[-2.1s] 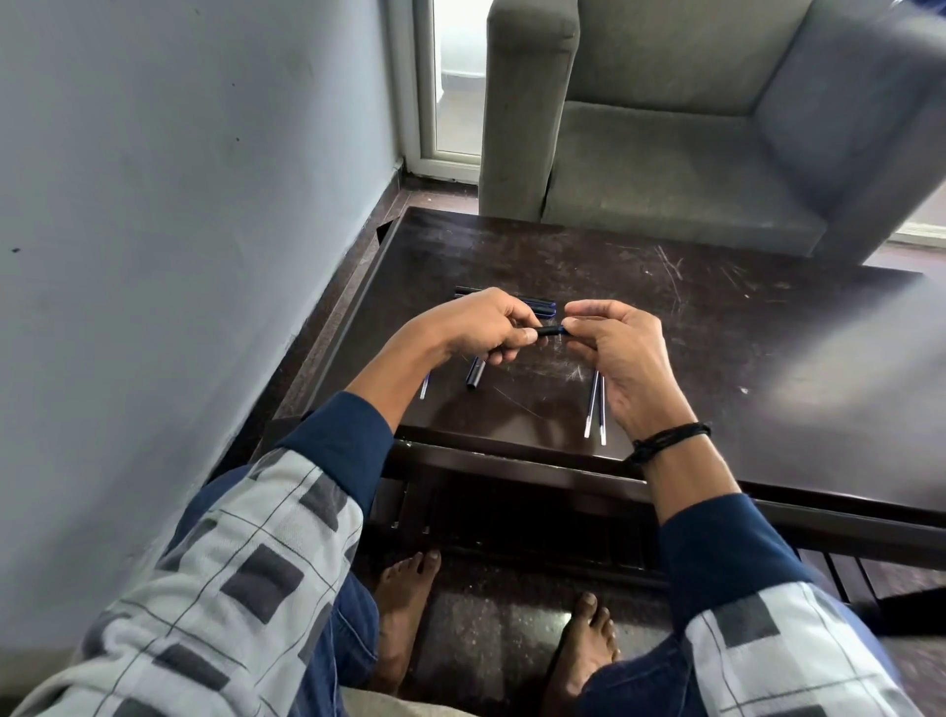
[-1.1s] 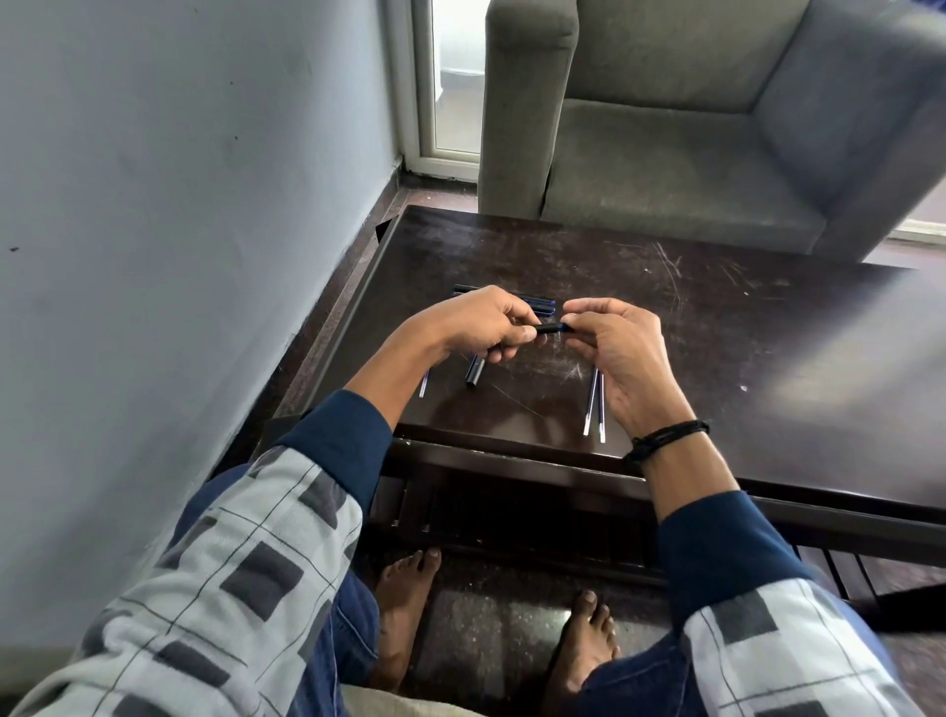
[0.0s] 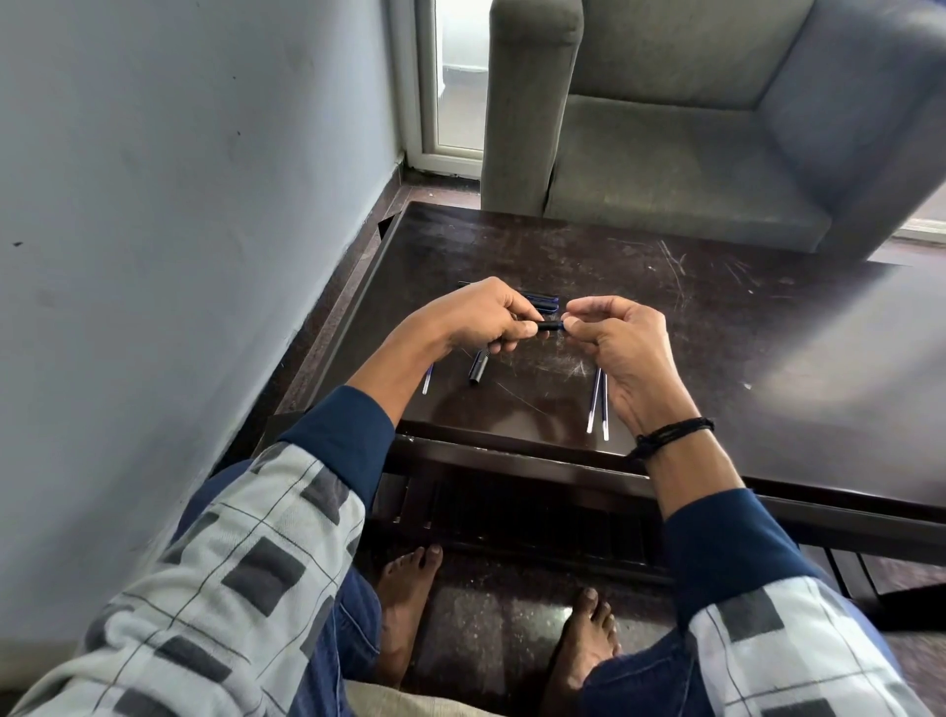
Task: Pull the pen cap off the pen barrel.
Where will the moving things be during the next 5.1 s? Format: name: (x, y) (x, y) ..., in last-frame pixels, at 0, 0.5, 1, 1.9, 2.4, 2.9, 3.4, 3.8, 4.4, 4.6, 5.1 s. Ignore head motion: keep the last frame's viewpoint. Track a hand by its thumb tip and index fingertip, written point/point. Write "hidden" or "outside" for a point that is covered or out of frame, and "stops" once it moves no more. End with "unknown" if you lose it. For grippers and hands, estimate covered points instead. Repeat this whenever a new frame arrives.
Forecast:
black pen with blue tip: (542, 324) (544, 320) (542, 322) (540, 314) (538, 309) (536, 307) (534, 312) (538, 314) (534, 290) (532, 257) (533, 263)
left hand: (527, 328)/(541, 330) (527, 323)/(542, 326) (525, 328)/(540, 330) (525, 323)/(543, 309) (521, 318)/(540, 306) (522, 318)/(541, 305) (524, 321)/(544, 310) (523, 323)/(542, 309) (523, 288)/(532, 267) (535, 248)/(508, 176) (534, 250)/(537, 253)
right hand: (566, 330)/(567, 316) (574, 306)/(575, 308) (567, 337)/(568, 314) (575, 284)/(569, 329) (569, 286)/(570, 316) (563, 313)/(569, 311) (564, 302)/(567, 327) (567, 302)/(569, 332) (561, 315)/(552, 322) (554, 306)/(538, 314) (553, 310)/(532, 319)

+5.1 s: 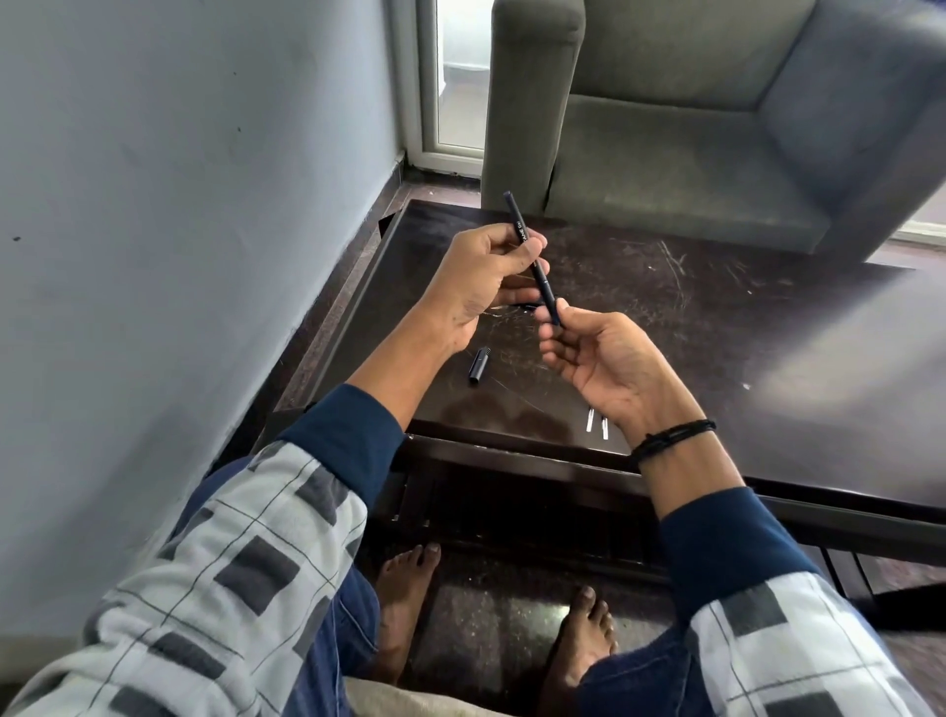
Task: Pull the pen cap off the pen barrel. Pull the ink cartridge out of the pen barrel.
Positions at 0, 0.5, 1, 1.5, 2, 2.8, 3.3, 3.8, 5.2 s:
black pen with blue tip: (534, 262) (519, 256) (518, 256) (532, 254) (530, 259) (534, 260) (533, 262) (532, 257) (483, 237)
black pen cap: (477, 365) (477, 365) (477, 365) (477, 365) (477, 365) (477, 365) (477, 365) (477, 365) (520, 311)
left hand: (535, 249)/(538, 252) (519, 243)/(526, 245) (520, 240)/(526, 243) (537, 252)/(538, 252) (539, 251)/(539, 253) (539, 252)/(539, 253) (538, 258)/(540, 256) (540, 255)/(543, 255) (486, 220)/(489, 227)
right hand: (553, 309)/(533, 318) (551, 319)/(535, 302) (550, 321)/(536, 301) (540, 313)/(537, 314) (548, 309)/(534, 315) (554, 305)/(537, 307) (545, 305)/(535, 314) (538, 310)/(528, 319) (520, 319)/(520, 314)

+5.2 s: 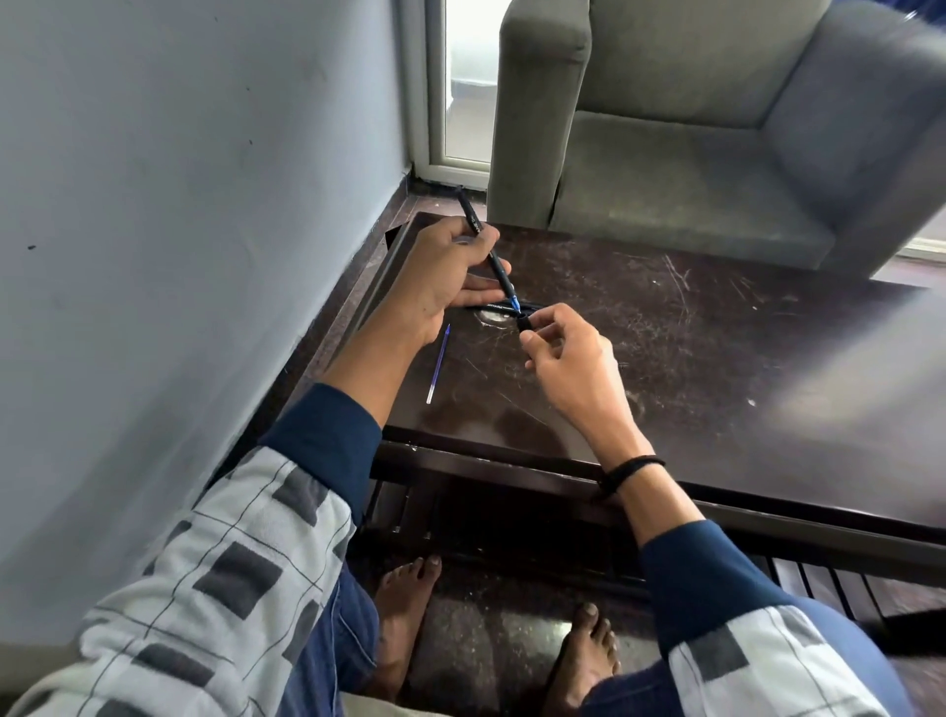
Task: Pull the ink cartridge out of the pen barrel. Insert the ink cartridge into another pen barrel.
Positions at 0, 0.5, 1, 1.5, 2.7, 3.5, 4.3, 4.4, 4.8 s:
black pen with blue tip: (489, 251) (510, 266) (525, 286) (528, 307) (506, 303) stops
black pen cap: (525, 325) (528, 325) (551, 332) (569, 330) (549, 309) stops
left hand: (492, 234)/(495, 241) (519, 255)/(517, 262) (539, 291)/(538, 293) (502, 289)/(498, 286) (463, 300)/(464, 295) (507, 343)/(503, 341) (473, 303)/(476, 301) (475, 306)/(476, 305) (477, 315)/(473, 313)
right hand: (525, 332)/(525, 327) (531, 329)/(530, 326) (558, 337)/(557, 331) (578, 338)/(573, 328) (559, 323)/(557, 320) (618, 404)/(618, 402) (584, 415)/(607, 397) stops

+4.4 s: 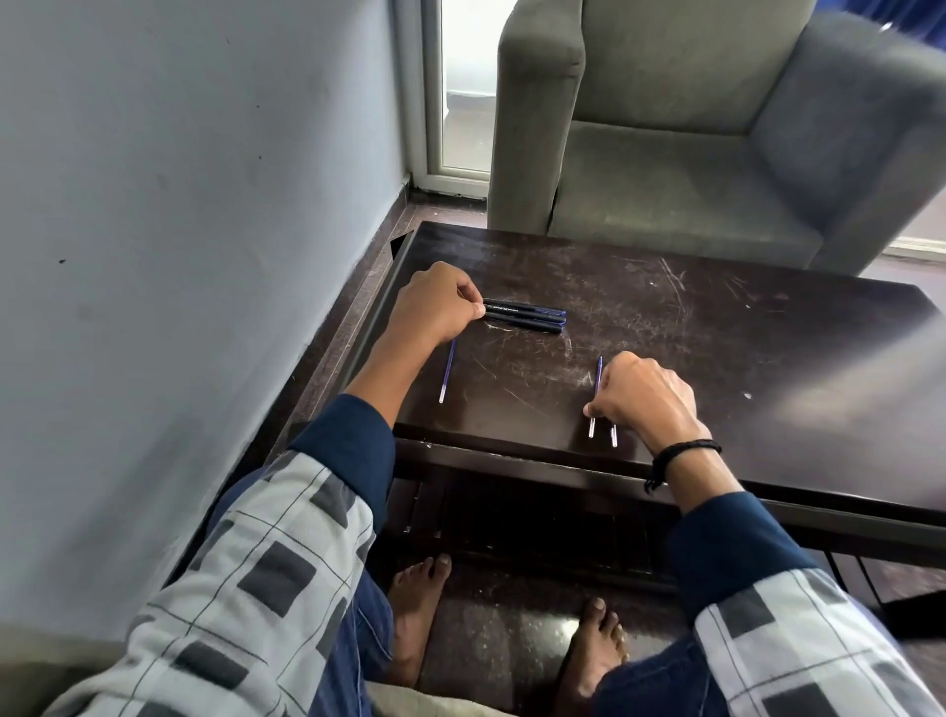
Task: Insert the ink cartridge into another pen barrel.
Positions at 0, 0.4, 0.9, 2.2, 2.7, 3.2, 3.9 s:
left hand: (484, 309)/(485, 308) (485, 318)/(482, 315) (487, 319)/(484, 315) (473, 332)/(463, 321) (458, 353)/(440, 325) (463, 342)/(446, 322) (483, 334)/(459, 319)
right hand: (590, 408)/(609, 390) (591, 407)/(609, 392) (585, 404)/(605, 391) (586, 406)/(604, 394) (583, 406)/(604, 393) (571, 359)/(572, 355) (555, 343)/(552, 337)

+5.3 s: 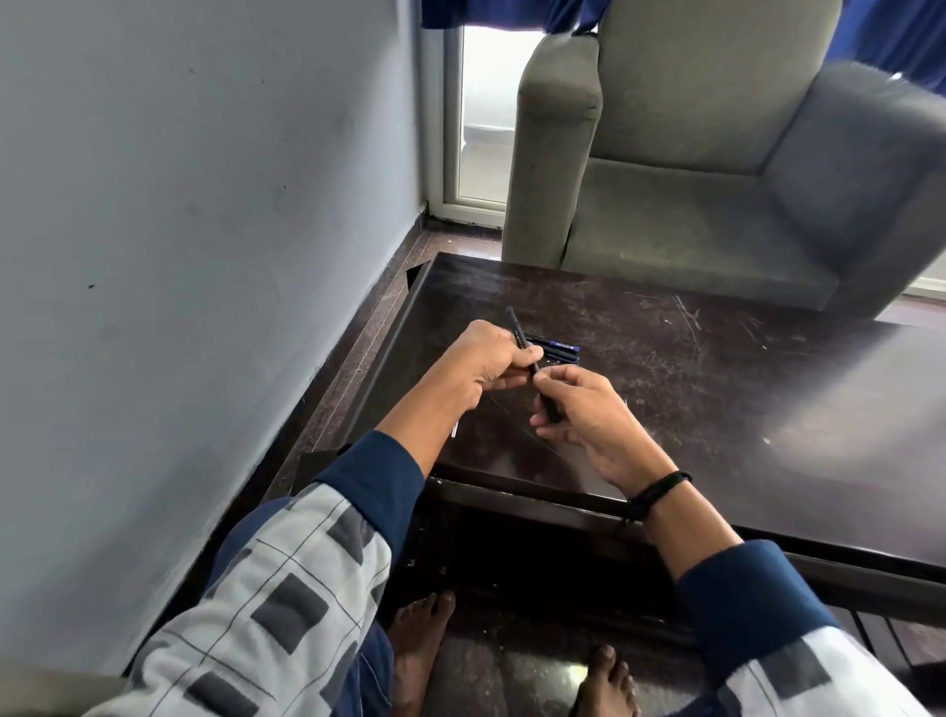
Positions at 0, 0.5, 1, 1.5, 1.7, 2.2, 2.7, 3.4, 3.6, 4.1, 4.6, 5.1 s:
black pen barrel: (528, 352) (537, 351) (533, 356) (489, 319) (509, 329) (539, 328) (531, 323) (535, 324) (536, 321) (540, 321) (532, 321) (530, 322)
black pen cap: (550, 405) (568, 403) (567, 406) (556, 399) (547, 423) (555, 437) stops
blue pen tip: hidden hidden hidden (520, 355) (537, 373) (541, 380) (548, 372) (554, 370) stops
left hand: (538, 355)/(535, 359) (543, 350)/(547, 357) (535, 349)/(540, 353) (490, 307)/(497, 317) (513, 320)/(518, 329) (549, 337)/(550, 341) (550, 328)/(536, 339) (553, 339)/(554, 323) (549, 343)/(544, 327) (553, 348)/(548, 330) (552, 342)/(538, 328) (547, 343)/(549, 320)
right hand: (535, 378)/(532, 382) (550, 371)/(550, 381) (546, 375)/(541, 381) (542, 406)/(543, 393) (539, 428)/(537, 419) (538, 382)/(534, 379) (542, 375)/(545, 376) (538, 378)/(559, 377) stops

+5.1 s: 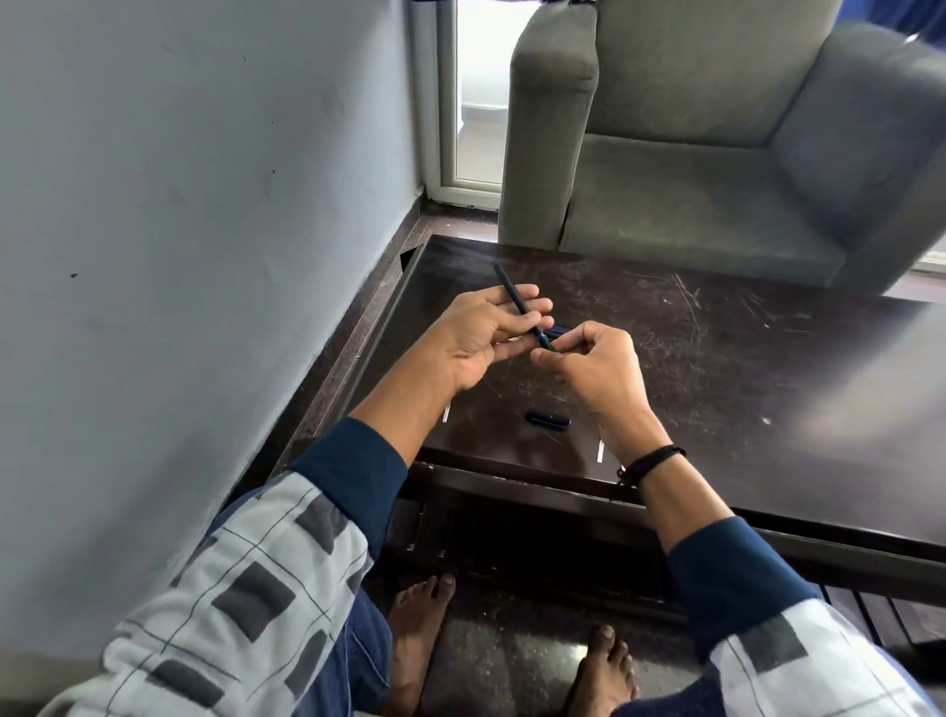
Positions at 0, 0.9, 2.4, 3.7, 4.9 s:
black pen barrel: (519, 303) (467, 261) (436, 242) (480, 257) (494, 270)
blue pen tip: (548, 346) (574, 359) hidden (529, 306) (531, 319)
empty clear ink cartridge: hidden (511, 324) (637, 419) (634, 394) (634, 394)
blue ink cartridge: (446, 412) (446, 412) (446, 412) (501, 353) (504, 327)
left hand: (536, 324)/(539, 301) (493, 272)/(475, 267) (465, 254)/(455, 251) (502, 284)/(496, 268) (513, 300)/(507, 286)
right hand: (530, 355)/(553, 353) (575, 373)/(547, 339) (655, 382)/(627, 388) (514, 323)/(510, 325) (509, 319)/(515, 348)

